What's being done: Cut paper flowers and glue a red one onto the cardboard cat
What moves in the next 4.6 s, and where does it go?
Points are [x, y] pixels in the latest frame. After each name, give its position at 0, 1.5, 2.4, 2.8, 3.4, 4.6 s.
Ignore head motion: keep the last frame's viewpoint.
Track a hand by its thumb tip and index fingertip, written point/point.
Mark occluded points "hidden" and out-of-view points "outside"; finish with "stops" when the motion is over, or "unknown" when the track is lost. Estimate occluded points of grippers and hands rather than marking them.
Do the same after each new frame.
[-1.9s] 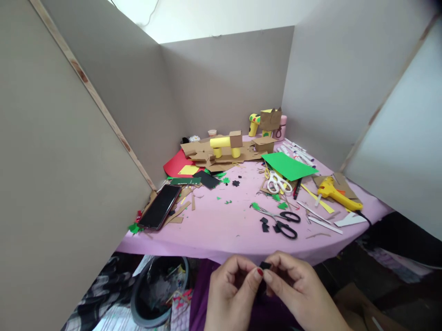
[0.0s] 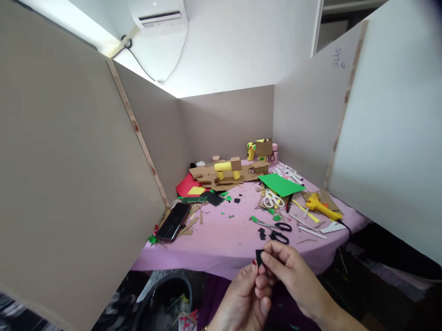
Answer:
small black paper piece: [260, 257] [252, 250] [248, 248] [254, 250] [262, 249] [259, 257]
left hand: [260, 262]/[263, 271] [253, 255]/[257, 270] [249, 253]/[254, 268] [253, 253]/[255, 271] [253, 253]/[260, 270] [258, 258]/[259, 272]
right hand: [260, 252]/[264, 266] [256, 241]/[260, 262] [250, 243]/[256, 261] [250, 248]/[259, 264] [261, 248]/[270, 262] [259, 257]/[270, 272]

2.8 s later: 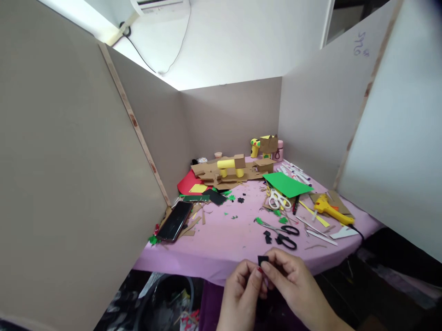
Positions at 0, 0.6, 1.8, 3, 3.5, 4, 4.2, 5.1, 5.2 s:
small black paper piece: [263, 261] [272, 261] [269, 270] [274, 283] [277, 283] [272, 276] [270, 274] [271, 269] [270, 270]
left hand: [262, 266]/[264, 285] [263, 265]/[269, 283] [268, 272]/[269, 286] [271, 271]/[268, 286] [272, 271]/[272, 289] [274, 274]/[274, 292] [273, 271]/[272, 289] [271, 270]/[272, 281] [274, 274]/[270, 283]
right hand: [259, 260]/[269, 278] [272, 261]/[281, 276] [270, 271]/[281, 288] [277, 284]/[281, 300] [280, 279]/[283, 297] [279, 275]/[285, 295] [278, 274]/[279, 294] [275, 278]/[280, 295] [275, 278]/[280, 296]

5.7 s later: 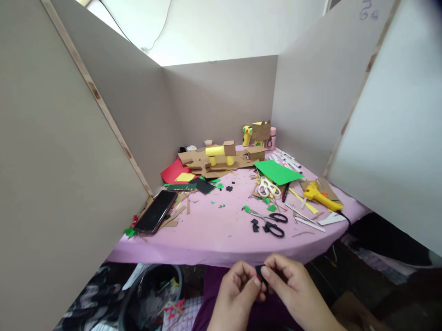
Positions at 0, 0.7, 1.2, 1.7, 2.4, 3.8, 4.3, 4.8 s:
small black paper piece: [260, 271] [249, 261] [247, 261] [263, 275] [262, 276] [247, 264] stops
black-handled scissors: [269, 221] [267, 221] [286, 249] [269, 264] [273, 264] [259, 294] stops
left hand: [265, 276]/[258, 283] [253, 264]/[249, 276] [251, 265]/[247, 277] [266, 283]/[262, 295] [263, 285]/[259, 297] [253, 273]/[250, 288] stops
right hand: [260, 265]/[268, 284] [277, 228]/[267, 215] [288, 249]/[279, 238] [257, 286]/[264, 257] [262, 282]/[268, 255] [260, 330]/[244, 290] [263, 322]/[245, 287] [262, 326]/[245, 293]

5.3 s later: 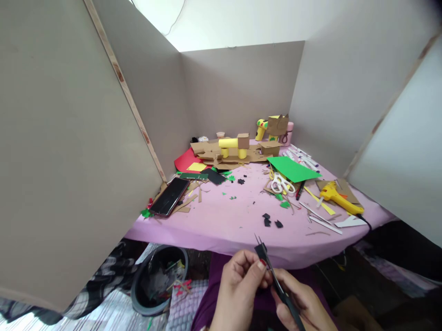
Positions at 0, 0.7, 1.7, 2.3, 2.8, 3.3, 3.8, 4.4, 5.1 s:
small black paper piece: [261, 251] [262, 252] [263, 257] [262, 258] [263, 254] [263, 260] [262, 260] stops
right hand: [278, 309]/[258, 279] [276, 309]/[265, 297] [273, 313]/[257, 287] [276, 315]/[264, 298] [274, 307]/[264, 298] [274, 314]/[258, 296] [277, 311]/[267, 304] [274, 310]/[267, 305] [274, 314]/[263, 299]

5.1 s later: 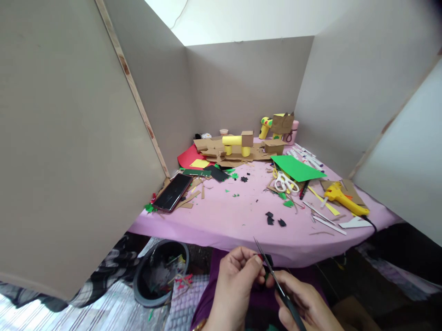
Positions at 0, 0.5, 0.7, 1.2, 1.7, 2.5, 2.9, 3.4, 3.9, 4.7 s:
small black paper piece: [266, 260] [266, 261] [265, 260] [264, 226] [264, 222] [259, 221] [262, 222] [264, 227] [268, 232] [258, 225]
black-handled scissors: [276, 280] [276, 280] [277, 280] [279, 247] [281, 242] [281, 236] [282, 226] [282, 223] [281, 224] [273, 248]
left hand: [263, 257]/[260, 265] [262, 258]/[261, 267] [261, 256]/[259, 265] [263, 225]/[261, 230] [262, 224]/[262, 225] [262, 220]/[257, 225] [263, 220]/[259, 227] [262, 227]/[266, 229] [268, 233]/[268, 234] [260, 228]/[255, 232]
right hand: [278, 310]/[266, 295] [277, 310]/[267, 297] [275, 304]/[269, 295] [271, 258]/[270, 255] [272, 250]/[277, 253] [270, 237]/[270, 238] [275, 225]/[272, 221] [271, 221]/[270, 216] [267, 229]/[270, 217] [266, 256]/[260, 252]

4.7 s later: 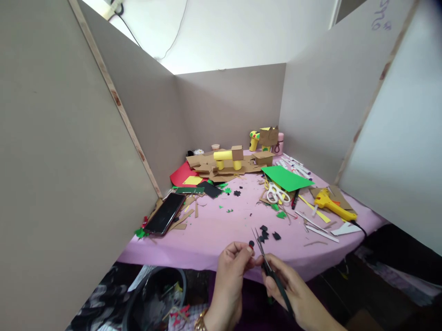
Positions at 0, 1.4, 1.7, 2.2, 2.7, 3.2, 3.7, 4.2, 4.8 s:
small black paper piece: [251, 244] [267, 263] [264, 264] [257, 258] [259, 259] [259, 259] [258, 261] [258, 260] [261, 265]
black-handled scissors: [268, 267] [280, 252] [277, 251] [271, 281] [270, 282] [269, 281] [271, 283] [273, 284] [280, 268]
left hand: [253, 246]/[250, 251] [265, 266]/[265, 284] [264, 265]/[262, 275] [258, 261]/[257, 272] [259, 262]/[259, 275] [260, 263]/[259, 277] [261, 264]/[259, 275] [262, 264]/[259, 275] [265, 267]/[261, 271]
right hand: [262, 277]/[256, 273] [264, 266]/[267, 248] [264, 260]/[265, 247] [271, 312]/[256, 287] [271, 311]/[256, 291] [268, 306]/[259, 294] [267, 306]/[262, 299] [266, 304]/[264, 301] [266, 283]/[264, 270]

